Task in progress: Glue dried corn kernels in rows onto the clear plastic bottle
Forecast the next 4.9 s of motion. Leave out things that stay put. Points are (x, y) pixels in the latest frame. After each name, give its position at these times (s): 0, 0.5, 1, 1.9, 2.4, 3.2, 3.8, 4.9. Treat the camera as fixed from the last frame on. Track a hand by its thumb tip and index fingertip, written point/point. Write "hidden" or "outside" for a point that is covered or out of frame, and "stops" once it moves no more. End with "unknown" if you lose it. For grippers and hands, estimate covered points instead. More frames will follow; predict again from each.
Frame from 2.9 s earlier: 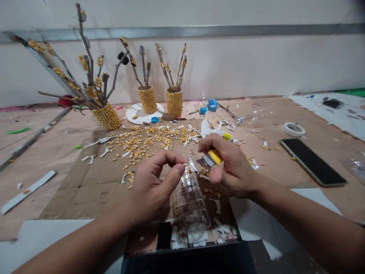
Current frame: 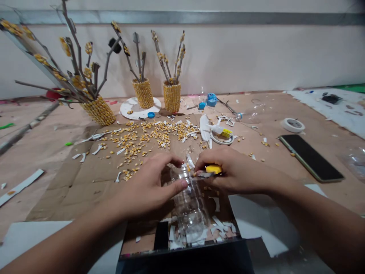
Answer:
yellow utility knife: (212, 170) (208, 167) (206, 161) (217, 143) (219, 158) (225, 153) (212, 162) (197, 172)
dried corn kernel: hidden hidden hidden hidden hidden hidden (191, 169) (179, 169)
left hand: (185, 181)/(184, 167) (187, 181)/(186, 168) (188, 182)/(188, 168) (186, 178)/(186, 165) (182, 169)/(179, 155) (176, 159)/(176, 155) (192, 171)/(193, 173) (184, 172)/(179, 174)
right hand: (203, 177)/(197, 177) (196, 174)/(198, 178) (194, 172)/(202, 178) (204, 159)/(206, 164) (225, 169)/(224, 171) (222, 172)/(219, 172) (198, 172)/(199, 175) (182, 191)/(197, 171)

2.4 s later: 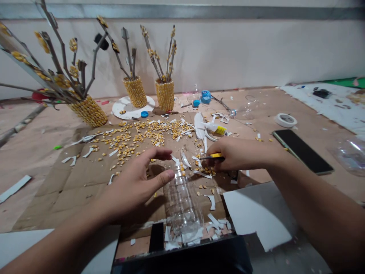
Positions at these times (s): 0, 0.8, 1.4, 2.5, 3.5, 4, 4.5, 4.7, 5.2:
yellow utility knife: (214, 157) (218, 151) (204, 162) (189, 173) (207, 129) (201, 195) (207, 166) (203, 174) (201, 170)
dried corn kernel: hidden hidden (183, 169) (170, 171) (167, 173) (175, 173) hidden hidden hidden
left hand: (175, 169)/(173, 156) (168, 159)/(169, 155) (185, 172)/(185, 173) (174, 174)/(171, 175) (170, 174)/(169, 178) (180, 174)/(178, 178) (174, 178)/(175, 159) (179, 184)/(178, 164) (181, 184)/(178, 165)
right hand: (219, 167)/(218, 170) (216, 171)/(213, 171) (191, 172)/(192, 175) (173, 194)/(190, 172) (191, 133)/(208, 142) (187, 177)/(171, 177) (196, 173)/(200, 178) (198, 181)/(200, 187) (193, 178)/(202, 183)

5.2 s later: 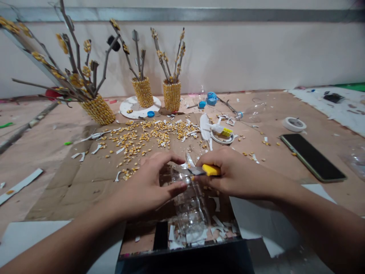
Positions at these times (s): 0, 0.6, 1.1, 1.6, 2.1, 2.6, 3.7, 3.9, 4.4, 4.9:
yellow utility knife: (208, 170) (205, 162) (229, 152) (221, 154) (228, 143) (220, 153) (215, 174) (202, 170) (197, 170) (222, 131)
dried corn kernel: hidden hidden hidden hidden hidden (187, 171) (182, 165) (179, 165) (179, 166) (177, 167)
left hand: (187, 184)/(184, 164) (185, 184)/(184, 164) (187, 181)/(184, 164) (178, 164)/(175, 154) (174, 160)/(174, 155) (188, 172)/(189, 172) (189, 167)/(184, 171) (185, 166)/(181, 170) (188, 170)/(179, 172) (182, 169)/(177, 174)
right hand: (199, 178)/(208, 183) (195, 174)/(198, 171) (225, 166)/(225, 166) (226, 165)/(226, 166) (217, 161)/(217, 161) (187, 174)/(192, 173) (192, 171)/(197, 168) (188, 185)/(203, 170) (182, 184)/(197, 170) (200, 133)/(216, 144)

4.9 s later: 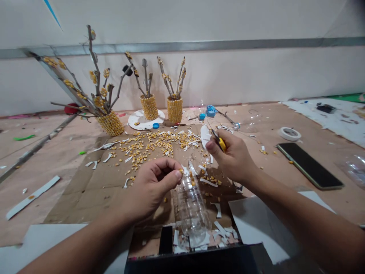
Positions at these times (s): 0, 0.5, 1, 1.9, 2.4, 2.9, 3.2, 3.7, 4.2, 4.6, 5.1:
yellow utility knife: (219, 141) (211, 170) (210, 181) (208, 171) (234, 162) (235, 158) (233, 160) (231, 159) (236, 154) (232, 158) (238, 150)
dried corn kernel: (181, 171) (191, 169) (193, 176) (196, 187) stops
left hand: (186, 173)/(182, 178) (184, 171)/(186, 171) (189, 195)/(188, 168) (192, 197)/(190, 172) (189, 194)/(189, 167) (182, 176)/(180, 161) (182, 170)/(177, 162) (178, 167)/(174, 161) (178, 167)/(175, 161) (177, 167)/(174, 161) (180, 169)/(181, 167)
right hand: (201, 143)/(215, 153) (197, 174)/(196, 174) (208, 190)/(207, 192) (201, 183)/(204, 181) (232, 170)/(238, 169) (242, 165)/(245, 165) (242, 168)/(243, 166) (242, 168)/(239, 167) (240, 162)/(240, 162) (242, 167)/(241, 166) (228, 164)/(232, 163)

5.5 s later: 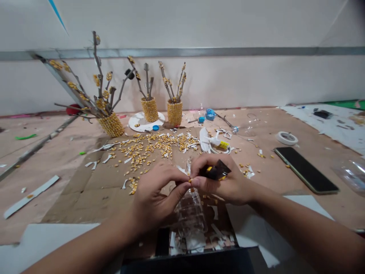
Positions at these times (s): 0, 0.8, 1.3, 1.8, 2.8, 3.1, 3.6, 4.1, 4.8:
yellow utility knife: (214, 172) (199, 178) (197, 183) (213, 176) (210, 191) (208, 189) (208, 182) (220, 173) (231, 163)
dried corn kernel: (190, 181) (183, 177) (184, 181) (185, 175) hidden hidden hidden (196, 193) (196, 193)
left hand: (191, 182)/(190, 186) (190, 178)/(181, 181) (191, 182)/(183, 187) (188, 174)/(182, 178) (187, 194)/(187, 170) (186, 193)/(188, 171) (188, 194)/(188, 170) (184, 181)/(184, 166) (176, 171)/(177, 163)
right hand: (190, 184)/(196, 183) (189, 193)/(202, 179) (187, 209)/(200, 185) (192, 176)/(192, 172) (209, 198)/(200, 196) (211, 195)/(201, 193) (204, 192)/(201, 186) unknown

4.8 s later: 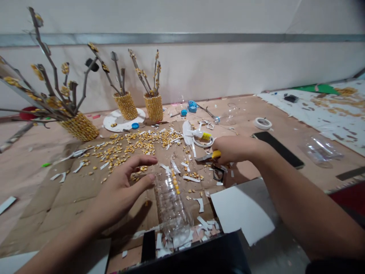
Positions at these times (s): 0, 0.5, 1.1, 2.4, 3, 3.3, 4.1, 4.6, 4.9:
yellow utility knife: (213, 155) (192, 167) (188, 171) (189, 149) (194, 174) (194, 190) (189, 184) (189, 183) (197, 147)
dried corn kernel: hidden (173, 176) (162, 182) (157, 180) hidden hidden hidden hidden hidden
left hand: (155, 173)/(156, 164) (167, 181)/(169, 180) (163, 183)/(163, 185) (161, 181)/(157, 187) (161, 183)/(162, 171) (168, 193)/(167, 170) (165, 194)/(165, 172) (167, 194)/(166, 172) (138, 160)/(139, 164)
right hand: (222, 164)/(222, 162) (176, 181)/(183, 176) (165, 190)/(175, 179) (171, 154)/(185, 158) (184, 182)/(177, 182) (199, 192)/(185, 197) (185, 196)/(179, 182) (182, 194)/(177, 180) (183, 154)/(190, 157)

